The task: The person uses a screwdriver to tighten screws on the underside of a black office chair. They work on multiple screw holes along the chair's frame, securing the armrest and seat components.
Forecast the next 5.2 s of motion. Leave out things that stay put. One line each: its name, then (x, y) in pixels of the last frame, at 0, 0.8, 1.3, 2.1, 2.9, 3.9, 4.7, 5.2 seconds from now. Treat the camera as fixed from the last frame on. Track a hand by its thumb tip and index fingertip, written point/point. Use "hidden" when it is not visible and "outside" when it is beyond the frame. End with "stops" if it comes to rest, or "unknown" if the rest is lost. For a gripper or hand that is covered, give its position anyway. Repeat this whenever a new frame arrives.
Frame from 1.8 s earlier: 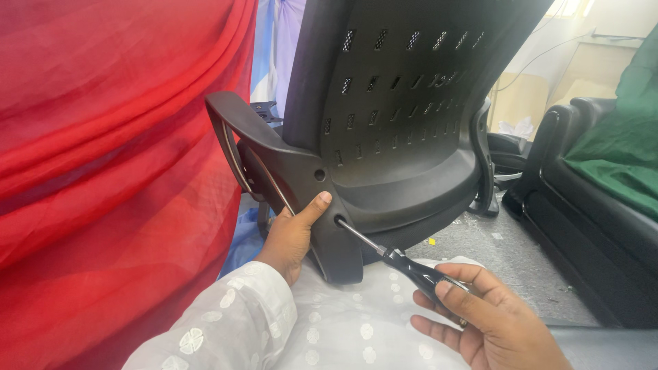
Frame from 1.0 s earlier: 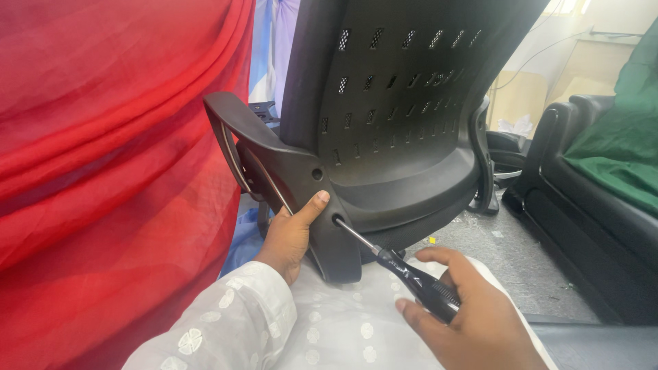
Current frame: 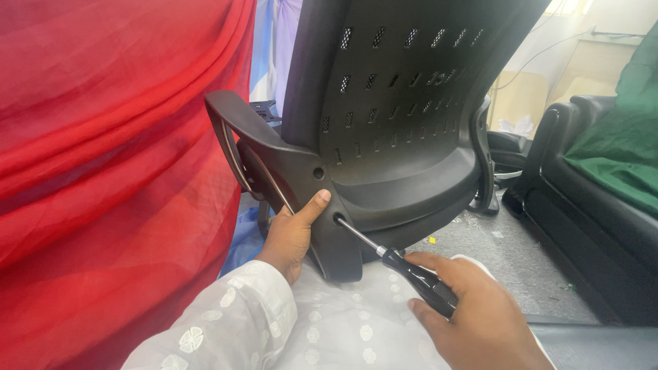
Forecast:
right hand: (425, 306)/(423, 268) (412, 299)/(406, 275) (429, 285)/(418, 265) (433, 304)/(430, 265) (419, 287)/(409, 282) (411, 298)/(397, 278) (454, 275)/(422, 275) (415, 317)/(391, 287)

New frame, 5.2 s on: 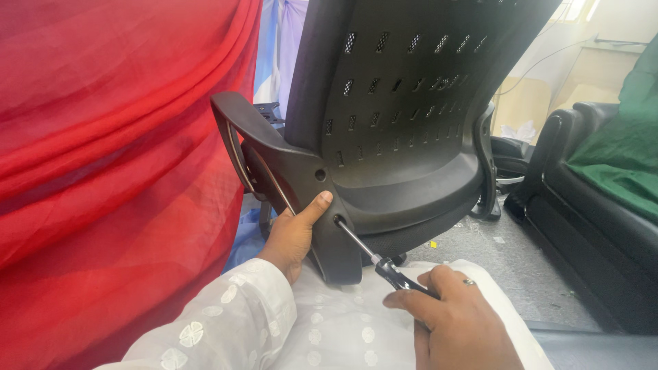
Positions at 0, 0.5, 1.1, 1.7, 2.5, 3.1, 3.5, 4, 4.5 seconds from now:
black-handled screwdriver: (398, 281) (412, 268) (407, 273) (411, 272) (414, 263) (407, 277) (409, 272) (415, 269) (409, 273)
right hand: (414, 322)/(390, 292) (443, 286)/(433, 279) (423, 314)/(413, 270) (441, 267)/(396, 282) (447, 274)/(429, 267) (431, 303)/(413, 265) (453, 278)/(434, 280) (439, 266)/(421, 285) (429, 282)/(424, 286)

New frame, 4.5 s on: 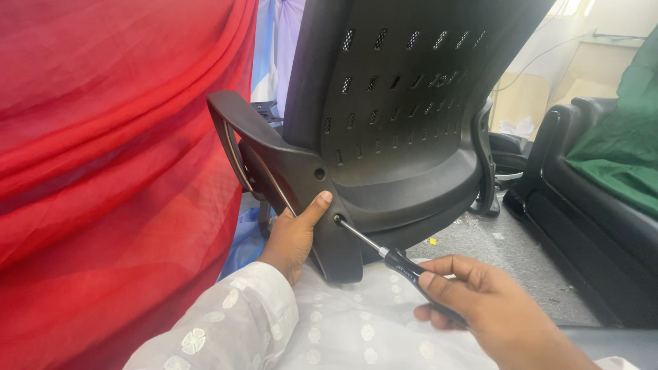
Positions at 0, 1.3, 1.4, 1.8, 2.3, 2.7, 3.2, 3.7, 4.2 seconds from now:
right hand: (430, 279)/(425, 283) (428, 293)/(429, 292) (429, 285)/(436, 276) (440, 275)/(407, 297) (428, 281)/(441, 274) (434, 269)/(401, 290) (425, 283)/(422, 256) (428, 276)/(409, 300) (435, 291)/(427, 289)

